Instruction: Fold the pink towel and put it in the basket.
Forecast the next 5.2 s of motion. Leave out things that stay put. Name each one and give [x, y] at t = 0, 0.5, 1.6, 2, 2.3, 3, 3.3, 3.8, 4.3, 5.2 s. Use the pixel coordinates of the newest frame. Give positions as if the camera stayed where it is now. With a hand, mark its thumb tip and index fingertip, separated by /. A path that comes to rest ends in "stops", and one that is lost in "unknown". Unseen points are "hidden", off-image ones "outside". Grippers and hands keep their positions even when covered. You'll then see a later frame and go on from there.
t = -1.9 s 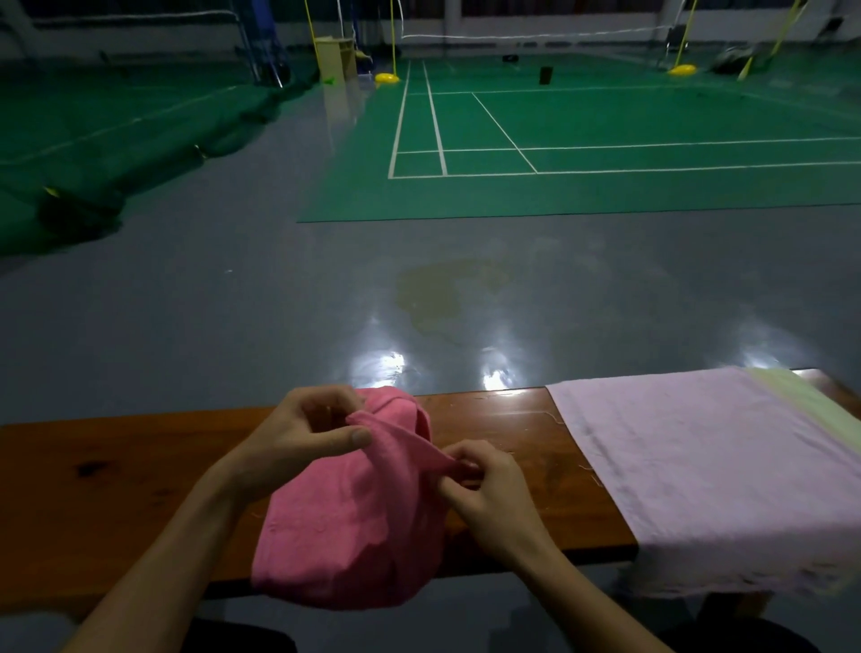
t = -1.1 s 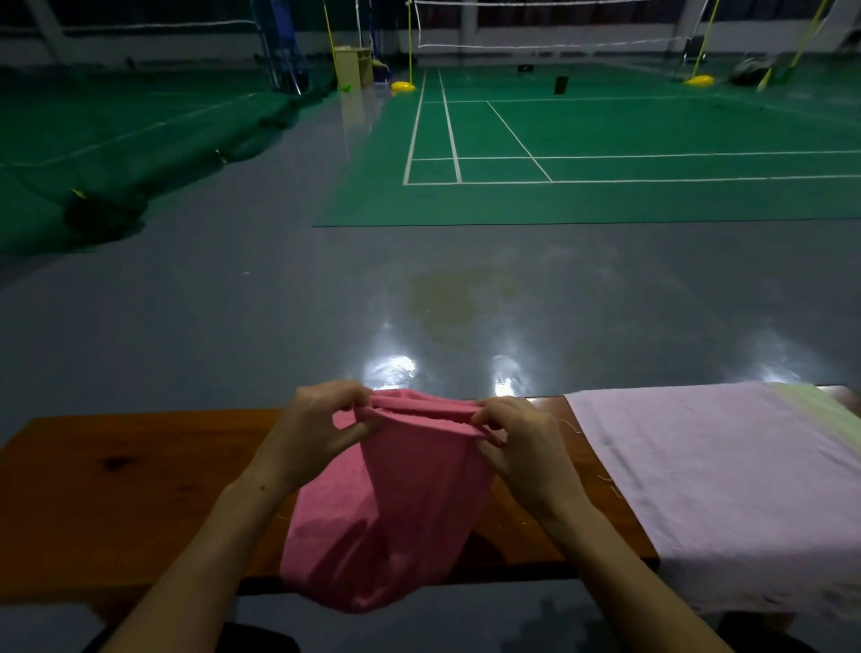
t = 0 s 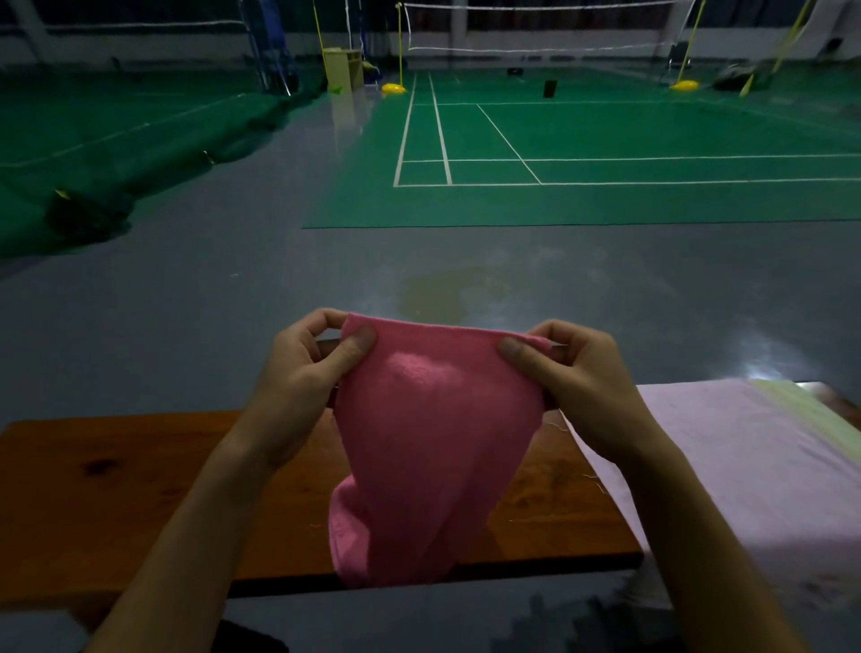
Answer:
bright pink towel: [428, 444] [450, 503] [440, 497] [432, 490] [434, 475] [442, 474] [444, 474] [441, 465] [439, 456] [442, 494]
left hand: [367, 331]/[371, 333] [373, 368]/[366, 360] [384, 383]/[379, 374] [407, 501]/[408, 484] [414, 522]/[403, 483] [406, 515]/[403, 486] [401, 548]/[400, 496] [400, 513]/[391, 494] [383, 486]/[375, 480] [393, 481]/[401, 464]
right hand: [506, 344]/[511, 358] [517, 355]/[533, 369] [473, 382]/[473, 377] [436, 509]/[435, 479] [427, 503]/[439, 476] [475, 506]/[486, 476] [492, 542]/[491, 502] [481, 508]/[493, 496] [488, 496]/[497, 495] [486, 494]/[480, 467]

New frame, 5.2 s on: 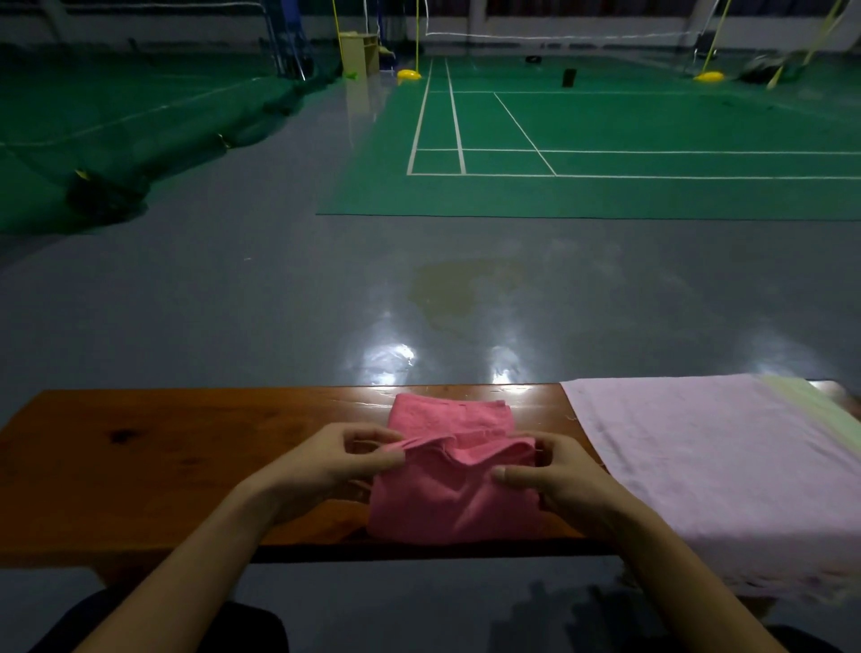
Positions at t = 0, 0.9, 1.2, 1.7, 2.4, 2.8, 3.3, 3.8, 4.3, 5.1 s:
bright pink towel: [451, 474] [452, 447] [452, 449] [448, 444] [456, 448] [452, 447] [450, 430] [447, 453] [442, 473] [431, 474]
left hand: [405, 457]/[412, 443] [409, 387]/[402, 393] [401, 379]/[388, 381] [439, 436]/[429, 412] [420, 484]/[434, 455] [404, 500]/[409, 455] [400, 461]/[408, 438] [392, 436]/[386, 438] [393, 437]/[377, 448] [422, 472]/[421, 421]
right hand: [494, 474]/[488, 448] [503, 401]/[499, 412] [513, 393]/[517, 404] [447, 437]/[457, 395] [485, 481]/[489, 448] [492, 495]/[486, 465] [499, 465]/[498, 448] [502, 440]/[509, 445] [491, 439]/[512, 450] [442, 488]/[442, 436]

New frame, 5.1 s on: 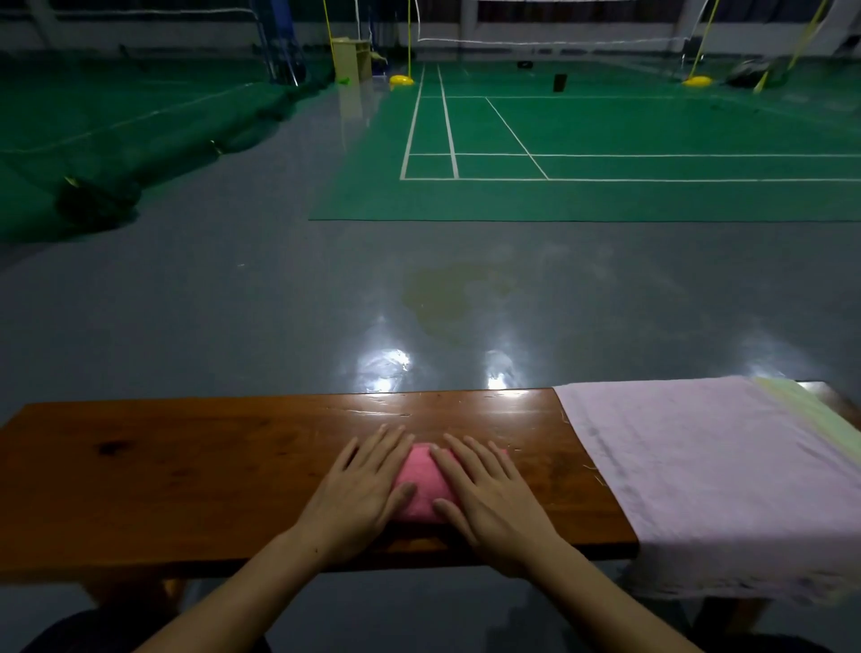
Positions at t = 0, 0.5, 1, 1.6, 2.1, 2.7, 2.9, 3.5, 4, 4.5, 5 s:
bright pink towel: [425, 482] [425, 483] [416, 494] [415, 451] [389, 429] [96, 580] outside outside outside outside outside
left hand: [415, 481]/[413, 429] [399, 443]/[379, 422] [419, 439]/[406, 433] [397, 404]/[389, 399] [356, 369]/[348, 369] outside outside outside outside outside outside
right hand: [435, 496]/[435, 443] [447, 476]/[457, 461] [427, 481]/[451, 481] [407, 464]/[440, 413] [407, 439]/[403, 404] [93, 613]/[62, 555] outside outside outside outside outside

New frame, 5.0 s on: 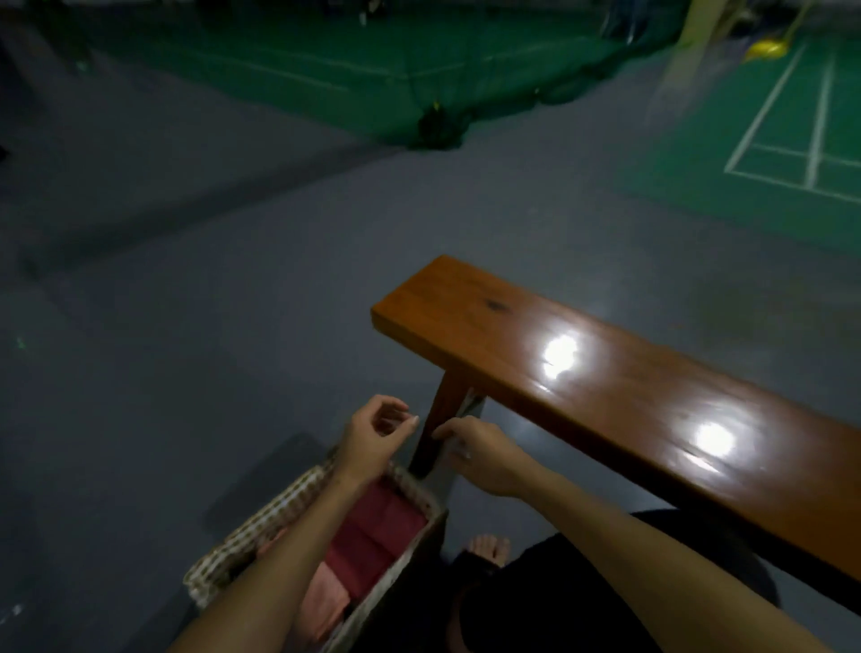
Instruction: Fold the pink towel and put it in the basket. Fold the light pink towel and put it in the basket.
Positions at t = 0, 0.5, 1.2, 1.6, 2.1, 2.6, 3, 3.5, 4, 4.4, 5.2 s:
light pink striped towel: outside outside outside outside outside outside [819, 484] [806, 484] [827, 486] [847, 488] outside
left hand: [416, 419]/[407, 414] [768, 396]/[753, 399] outside outside outside [733, 414]/[745, 397] [701, 393]/[694, 373] [674, 402]/[683, 396] [698, 402]/[700, 396] [694, 400]/[696, 380] [706, 323]/[695, 322]
right hand: [451, 452]/[437, 435] [780, 451]/[763, 443] outside outside outside outside outside outside outside outside outside

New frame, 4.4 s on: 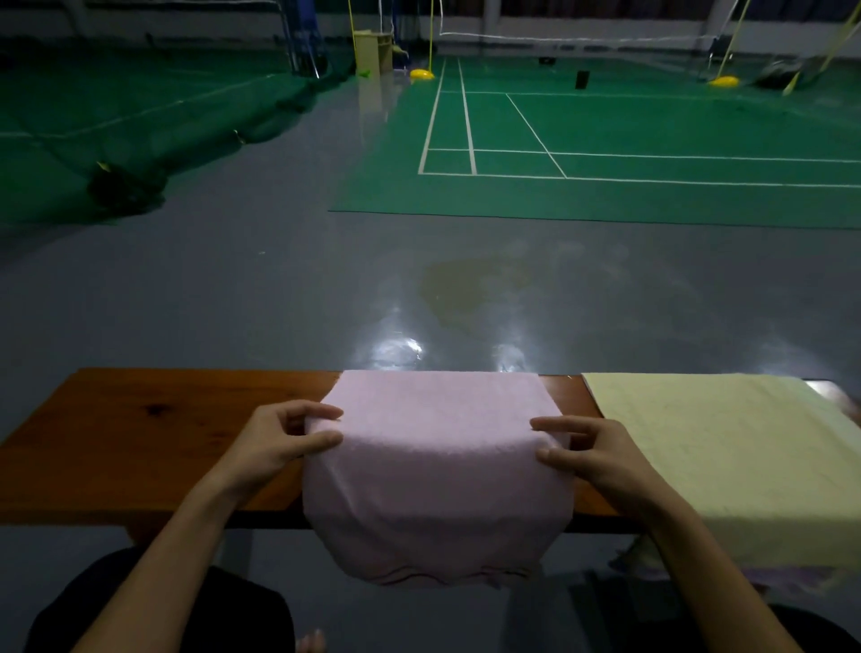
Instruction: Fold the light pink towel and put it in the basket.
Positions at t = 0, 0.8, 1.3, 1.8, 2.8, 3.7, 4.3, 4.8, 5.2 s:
light pink striped towel: [437, 471] [421, 504] [397, 482] outside [430, 423] [426, 447] [432, 449] [426, 438] [434, 441]
left hand: [338, 438]/[339, 415] [298, 371]/[281, 377] [253, 271]/[241, 296] [193, 325]/[205, 350] [336, 320]/[318, 353] [391, 447]/[376, 403] [415, 444]/[404, 427] [488, 427]/[485, 424] [492, 442]/[511, 417]
right hand: [539, 454]/[534, 425] [564, 386]/[556, 384] [576, 295]/[576, 333] [666, 355]/[638, 400] [509, 331]/[536, 365] [452, 453]/[464, 418] [528, 445]/[551, 453] [518, 435]/[527, 431] [498, 446]/[509, 415]

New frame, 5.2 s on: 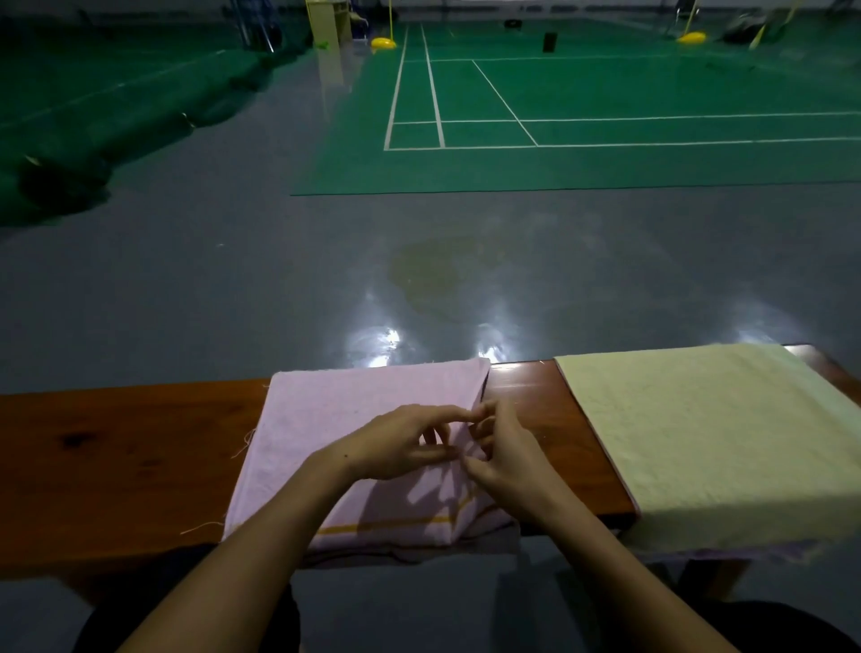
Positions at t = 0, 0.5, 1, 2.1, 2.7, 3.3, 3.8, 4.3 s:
light pink striped towel: [377, 464] [377, 471] [376, 476] [356, 464] [374, 410] [414, 458] stops
left hand: [456, 447]/[476, 416] [433, 444]/[433, 439] [412, 432]/[409, 425] [358, 398]/[351, 393] [333, 300]/[334, 288] [314, 315]/[326, 316] [349, 348]/[346, 355] [348, 340]/[345, 345]
right hand: [462, 451]/[472, 416] [459, 480]/[460, 470] [471, 489]/[476, 483] [444, 387]/[435, 376] [440, 315]/[455, 322] [512, 336]/[496, 323] [458, 351]/[465, 348] [451, 327]/[461, 329]

